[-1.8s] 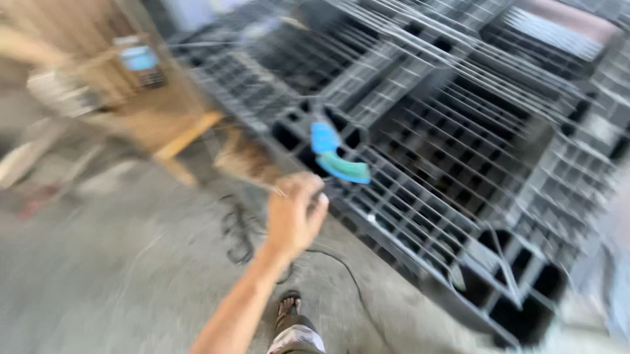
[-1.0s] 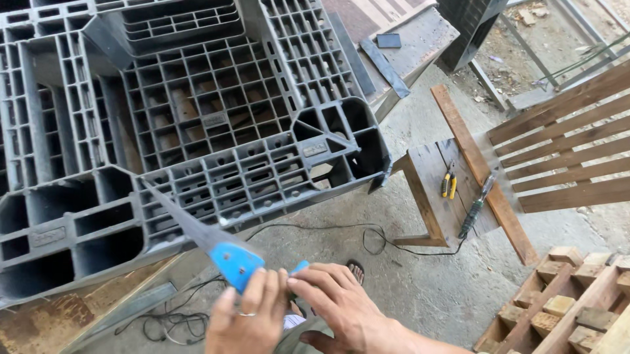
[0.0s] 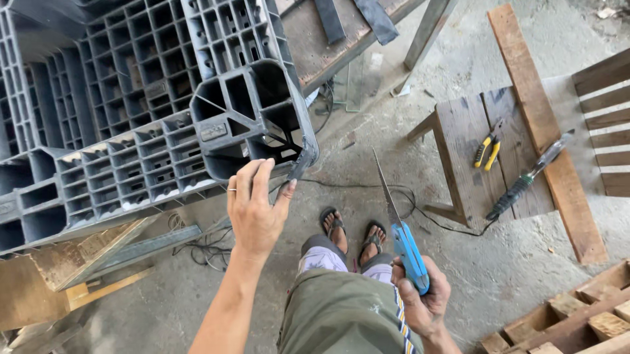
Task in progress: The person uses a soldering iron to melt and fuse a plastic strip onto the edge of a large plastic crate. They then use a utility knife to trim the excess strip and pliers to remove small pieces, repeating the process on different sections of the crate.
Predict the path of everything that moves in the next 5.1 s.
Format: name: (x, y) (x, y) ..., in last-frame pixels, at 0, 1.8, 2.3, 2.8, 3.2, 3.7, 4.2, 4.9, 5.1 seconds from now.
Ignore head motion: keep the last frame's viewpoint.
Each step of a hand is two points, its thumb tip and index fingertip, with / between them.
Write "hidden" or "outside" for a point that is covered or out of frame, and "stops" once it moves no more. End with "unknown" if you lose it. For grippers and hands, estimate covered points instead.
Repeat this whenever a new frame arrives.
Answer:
blue-handled hand saw: (402, 236) (326, 195) (326, 191) (328, 190) (333, 219) (348, 255) (355, 266) (326, 260) (328, 257)
left hand: (294, 181)/(271, 157) (295, 174)/(277, 172) unknown
right hand: (400, 282)/(400, 261) (332, 214)/(325, 200) (334, 209)/(326, 196) (339, 206)/(331, 195) (349, 239)/(339, 223) (371, 282)/(360, 264) (379, 295)/(369, 285) (350, 298)/(346, 278) (353, 299)/(347, 279)

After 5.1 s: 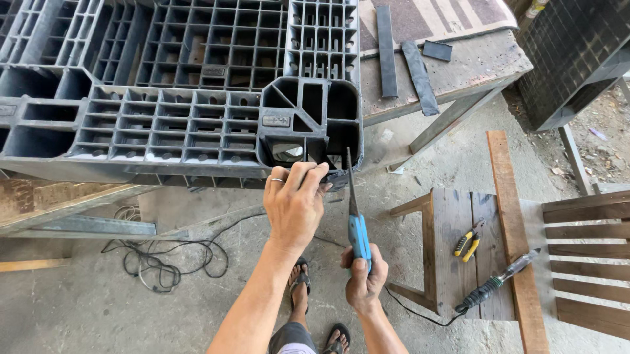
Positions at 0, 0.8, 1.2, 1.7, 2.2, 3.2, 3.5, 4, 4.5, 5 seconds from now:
blue-handled hand saw: (356, 219) (356, 220) (354, 220) (354, 220) (357, 231) (351, 220) (351, 205) (349, 227) (355, 208) (359, 217)
left hand: (327, 184)/(327, 167) (327, 182)/(328, 170) (328, 182)/(326, 171) (330, 179)/(327, 171) (327, 185)/(331, 164) (336, 191)/(334, 179) stops
right hand: (361, 264)/(350, 257) (361, 260)/(353, 255) (357, 260)/(351, 256) (355, 259)/(352, 263) (358, 269)/(351, 268) (350, 260)/(354, 262) (350, 251)/(350, 253) (349, 249)/(348, 250) (352, 254)/(352, 255) (353, 245)/(356, 251)

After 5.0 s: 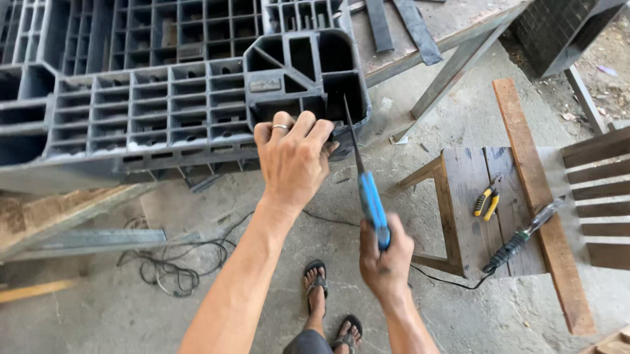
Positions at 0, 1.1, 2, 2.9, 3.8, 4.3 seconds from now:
blue-handled hand saw: (366, 179) (388, 213) (383, 203) (375, 186) (361, 151) (369, 166)
left hand: (334, 140)/(329, 130) (338, 138)/(335, 127) (345, 143)/(340, 131) (347, 137)/(347, 130) (351, 146)/(343, 147) (355, 154)/(344, 153)
right hand: (365, 211)/(369, 217) (387, 258)/(386, 253) (390, 242)/(391, 230) (381, 219)/(393, 204) (366, 184)/(382, 169) (367, 184)/(382, 175)

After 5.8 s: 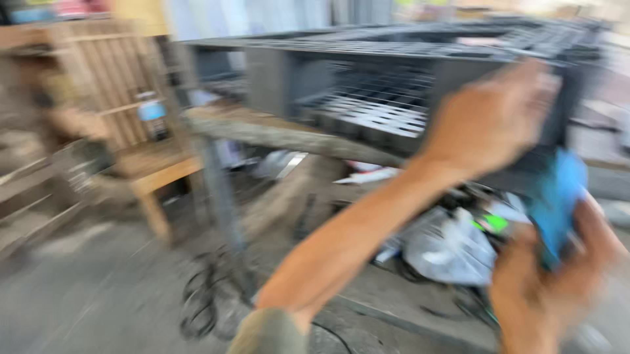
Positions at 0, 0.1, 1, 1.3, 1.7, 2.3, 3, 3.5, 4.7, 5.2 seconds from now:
blue-handled hand saw: (561, 172) (536, 126) (530, 134) (524, 137) (523, 170) (522, 177) (528, 139) (519, 177) (520, 165) (522, 187)
left hand: (547, 90)/(535, 72) (508, 84)/(494, 82) (509, 77)/(483, 94) (509, 74)/(483, 93) (509, 72)/(482, 94) (512, 71)/(486, 92) (514, 72)/(491, 90) (511, 71)/(484, 93) (512, 88)/(485, 110) (519, 89)/(489, 115)
right hand: (466, 183)/(503, 152) (494, 198)/(536, 169) (506, 207)/(556, 180) (503, 217)/(548, 192) (501, 216)/(546, 191) (502, 222)/(547, 199) (502, 219)/(548, 196) (497, 231)/(541, 212) (494, 222)/(526, 200) (496, 228)/(533, 211)

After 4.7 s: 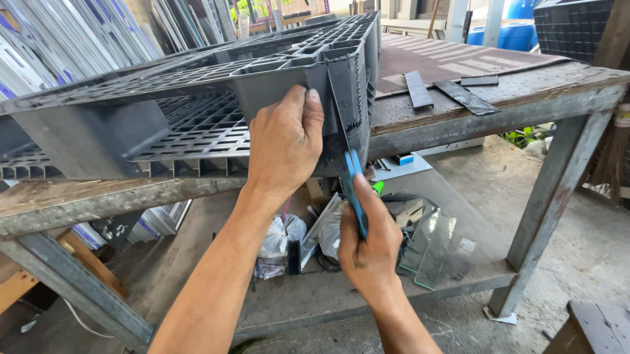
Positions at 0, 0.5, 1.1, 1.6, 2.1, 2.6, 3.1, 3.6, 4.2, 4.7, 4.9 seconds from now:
blue-handled hand saw: (351, 157) (361, 176) (356, 173) (356, 182) (353, 172) (351, 171) (356, 189) (356, 197) (356, 157) (367, 192) (363, 173)
left hand: (317, 91)/(307, 115) (323, 92)/(312, 120) (323, 91)/(312, 119) (323, 92)/(315, 123) (323, 93)/(313, 120) (321, 93)/(309, 122) (321, 91)/(310, 119) (320, 91)/(309, 120) (316, 93)/(303, 109) (321, 117)/(310, 103) (325, 125)/(312, 115)
right hand: (351, 214)/(364, 188) (356, 218)/(373, 195) (359, 214)/(374, 198) (354, 218)/(370, 201) (353, 219)/(370, 201) (353, 224)/(368, 205) (355, 227)/(371, 209) (355, 223)/(372, 205) (356, 209)/(370, 182) (374, 250)/(389, 212) (371, 241)/(387, 205)

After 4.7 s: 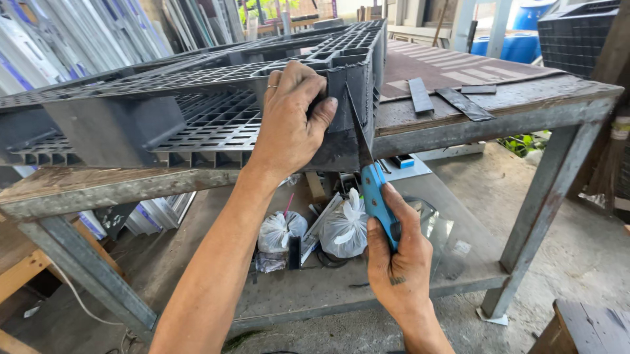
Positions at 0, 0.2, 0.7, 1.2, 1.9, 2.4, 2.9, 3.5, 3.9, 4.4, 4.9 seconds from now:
blue-handled hand saw: (371, 170) (369, 154) (361, 176) (356, 139) (358, 146) (359, 162) (356, 167) (356, 174) (357, 177) (358, 171) (352, 164)
left hand: (335, 104)/(327, 92) (338, 111)/(328, 102) (332, 108)/(325, 107) (334, 101)/(324, 104) (335, 103)/(326, 105) (333, 99)/(324, 102) (332, 99)/(323, 104) (329, 100)/(322, 102) (330, 97)/(323, 98) (337, 94)/(326, 99) (336, 97)/(325, 104)
right hand: (375, 220)/(390, 187) (373, 212)/(388, 181) (361, 203)/(376, 175) (359, 201)/(375, 174) (359, 202)/(375, 175) (356, 204)/(373, 181) (353, 203)/(370, 178) (353, 211)/(370, 185) stops

